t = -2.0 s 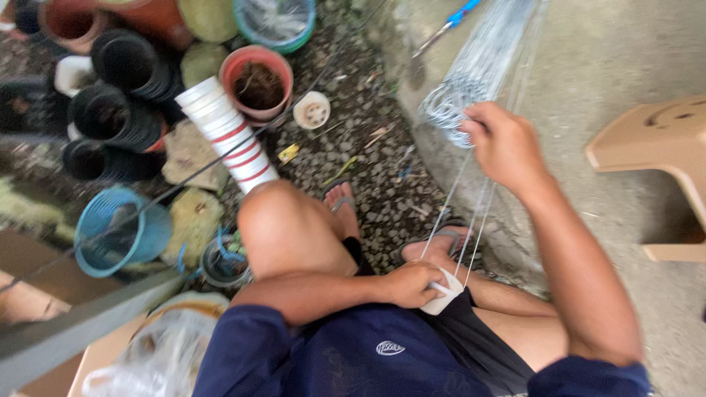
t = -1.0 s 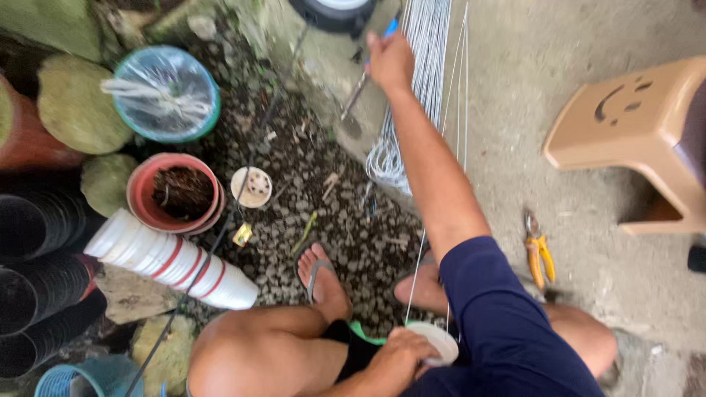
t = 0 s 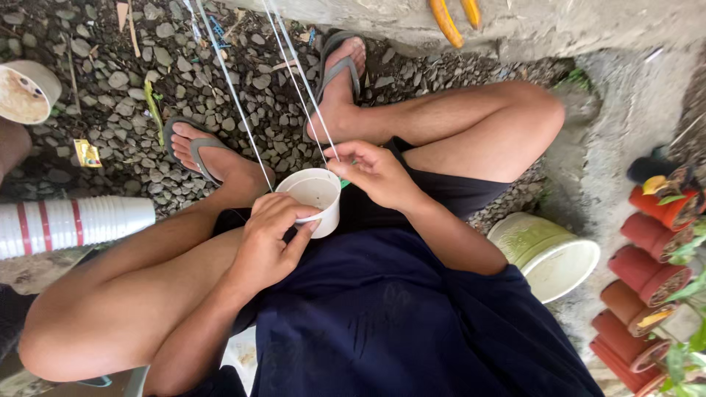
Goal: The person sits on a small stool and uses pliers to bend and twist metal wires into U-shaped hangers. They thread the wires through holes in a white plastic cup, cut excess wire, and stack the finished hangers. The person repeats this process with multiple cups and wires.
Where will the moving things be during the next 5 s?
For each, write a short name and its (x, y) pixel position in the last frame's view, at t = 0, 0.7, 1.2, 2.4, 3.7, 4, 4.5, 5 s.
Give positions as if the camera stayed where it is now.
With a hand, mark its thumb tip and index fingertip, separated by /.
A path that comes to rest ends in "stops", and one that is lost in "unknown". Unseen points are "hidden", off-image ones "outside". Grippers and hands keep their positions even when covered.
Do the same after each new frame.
white plastic cup: (311, 201) (314, 204) (315, 200) (314, 198) (306, 205) (313, 200) (328, 209) (315, 191)
three-strand wire hanger: (289, 72) (299, 109) (305, 110) (300, 107) (258, 66) (260, 30) outside outside
left hand: (313, 224)/(313, 216) (309, 221)/(317, 205) (317, 214)/(318, 198) (321, 211)/(321, 196) (306, 208)/(271, 163) (309, 199)/(290, 166) (322, 209)/(310, 177) (320, 214)/(278, 139)
right hand: (341, 167)/(331, 156) (339, 212)/(327, 187) (341, 203)/(329, 183) (331, 199)/(328, 186) (322, 200)/(312, 152) (326, 196)/(319, 153) (340, 205)/(335, 158) (332, 206)/(334, 125)

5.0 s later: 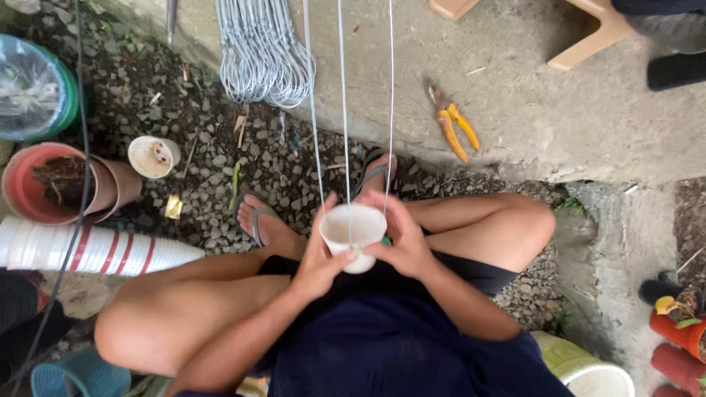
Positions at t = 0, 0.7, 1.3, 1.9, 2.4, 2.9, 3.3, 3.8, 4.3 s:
white plastic cup: (353, 235) (343, 240) (345, 246) (341, 244) (340, 245) (337, 248) (339, 248) (341, 252) (343, 264)
three-strand wire hanger: (344, 99) (343, 152) (335, 168) (339, 173) (343, 171) (345, 172) (342, 173) (343, 173) (346, 185)
yellow-handled pliers: (449, 119) (449, 119) (449, 119) (449, 119) (449, 119) (449, 119) (449, 119) (441, 129) (382, 234)
left hand: (355, 251)/(330, 198) (347, 243)/(326, 209) (342, 249)/(337, 228) (342, 253)/(342, 248) (342, 258)/(338, 241) (347, 254)/(336, 247) (344, 254)/(334, 248) (343, 261)/(333, 255) (344, 277)/(336, 265)
right hand: (365, 247)/(373, 189) (358, 241)/(362, 197) (356, 248)/(358, 209) (354, 254)/(359, 231) (343, 243)/(344, 233) (341, 243)/(349, 234) (380, 203)/(380, 194) (441, 140)/(461, 121) (406, 258)/(403, 256)

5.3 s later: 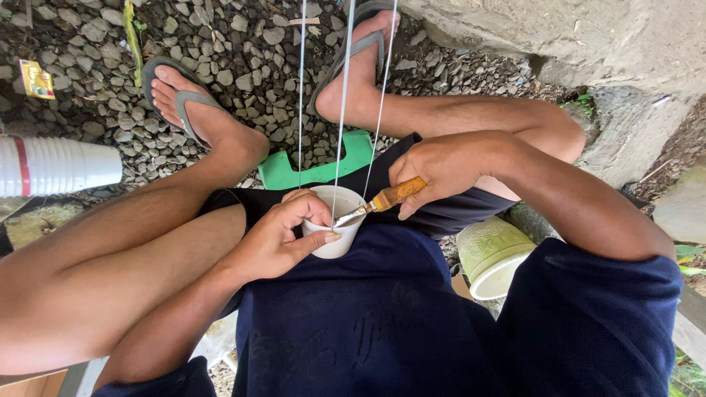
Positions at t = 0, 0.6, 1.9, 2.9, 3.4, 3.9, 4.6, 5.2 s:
left hand: (334, 240)/(327, 225) (333, 235)/(330, 224) (332, 229)/(330, 220) (332, 231)/(332, 214) (330, 228)/(333, 214) (332, 223)/(333, 212) stops
right hand: (405, 219)/(412, 204) (398, 216)/(417, 202) (398, 218)/(404, 200) (400, 222)/(414, 207) (408, 213)/(393, 198) (418, 220)/(386, 210) (408, 224)/(376, 218) (401, 227)/(389, 217)

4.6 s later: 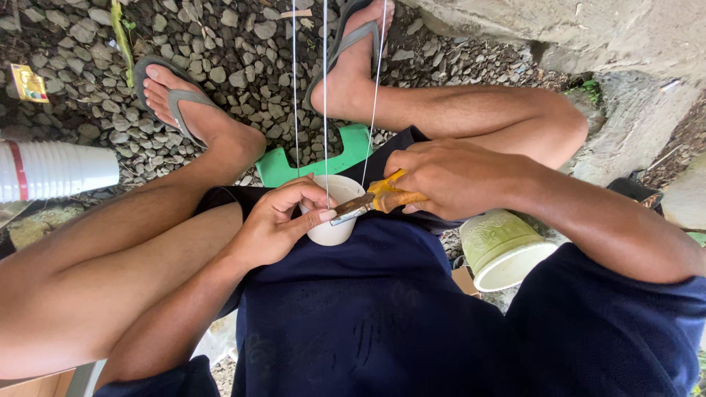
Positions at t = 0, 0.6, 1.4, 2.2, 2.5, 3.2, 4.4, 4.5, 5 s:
right hand: (405, 219)/(373, 213) (399, 222)/(387, 212) (399, 222)/(387, 215) (402, 227)/(389, 211) (401, 228)/(385, 211) (395, 229)/(404, 211) (394, 222)/(404, 199) (391, 221)/(403, 197) (394, 222)/(396, 199)

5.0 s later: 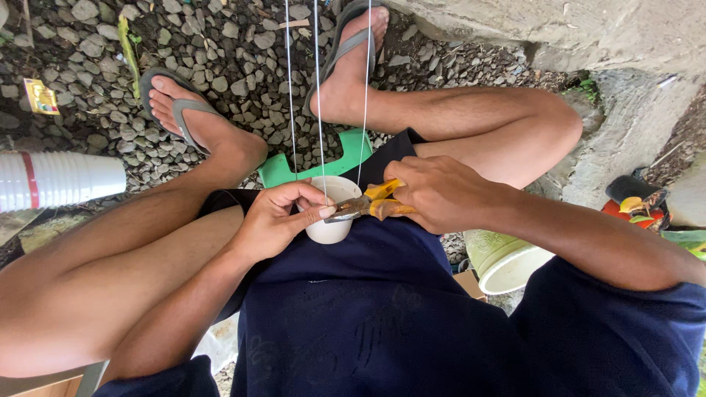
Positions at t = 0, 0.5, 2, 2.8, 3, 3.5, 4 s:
three-strand wire hanger: (319, 94) (314, 89) (331, 97) (337, 96) (337, 97) (333, 97) (330, 96)
yellow-handled pliers: (373, 202) (374, 202) (375, 200) (375, 203) (375, 203) (377, 204) (391, 194)
right hand: (391, 222)/(393, 199) (394, 219)/(396, 198) (395, 219)/(391, 202) (392, 225)/(399, 204) (391, 224)/(400, 202) (395, 225)/(396, 204) (410, 212)/(401, 202)

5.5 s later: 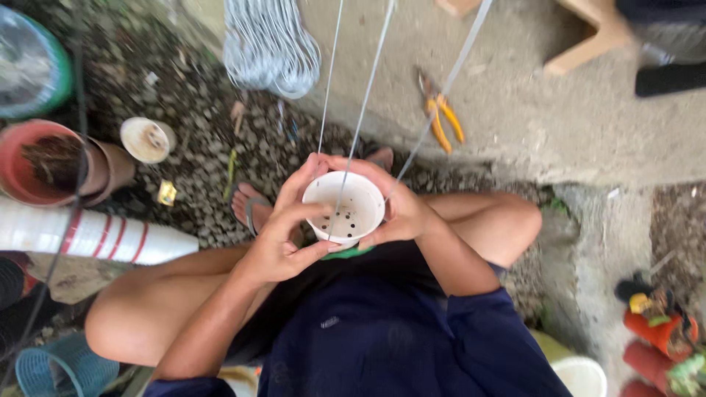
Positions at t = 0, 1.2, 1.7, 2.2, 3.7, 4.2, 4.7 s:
white plastic cup: (343, 207) (345, 180) (338, 205) (344, 216) (348, 229) (355, 240) (361, 244)
three-strand wire hanger: (368, 88) (354, 15) (325, 38) (330, 58) (381, 63) (410, 79) (433, 91)
yellow-handled pliers: (438, 107) (438, 107) (438, 107) (438, 107) (445, 126) (419, 189) (413, 201)
left hand: (331, 244)/(330, 212) (362, 219)/(323, 132) (355, 250)/(328, 170) (356, 255)/(334, 182) (351, 273)/(341, 194) (358, 288)/(351, 204) (369, 289)/(351, 207)
right hand: (361, 245)/(338, 159) (389, 148)/(404, 118) (375, 134)/(358, 107) (330, 148)/(336, 149) (439, 141)/(445, 139) (452, 198)/(441, 181) (451, 217)/(452, 199)

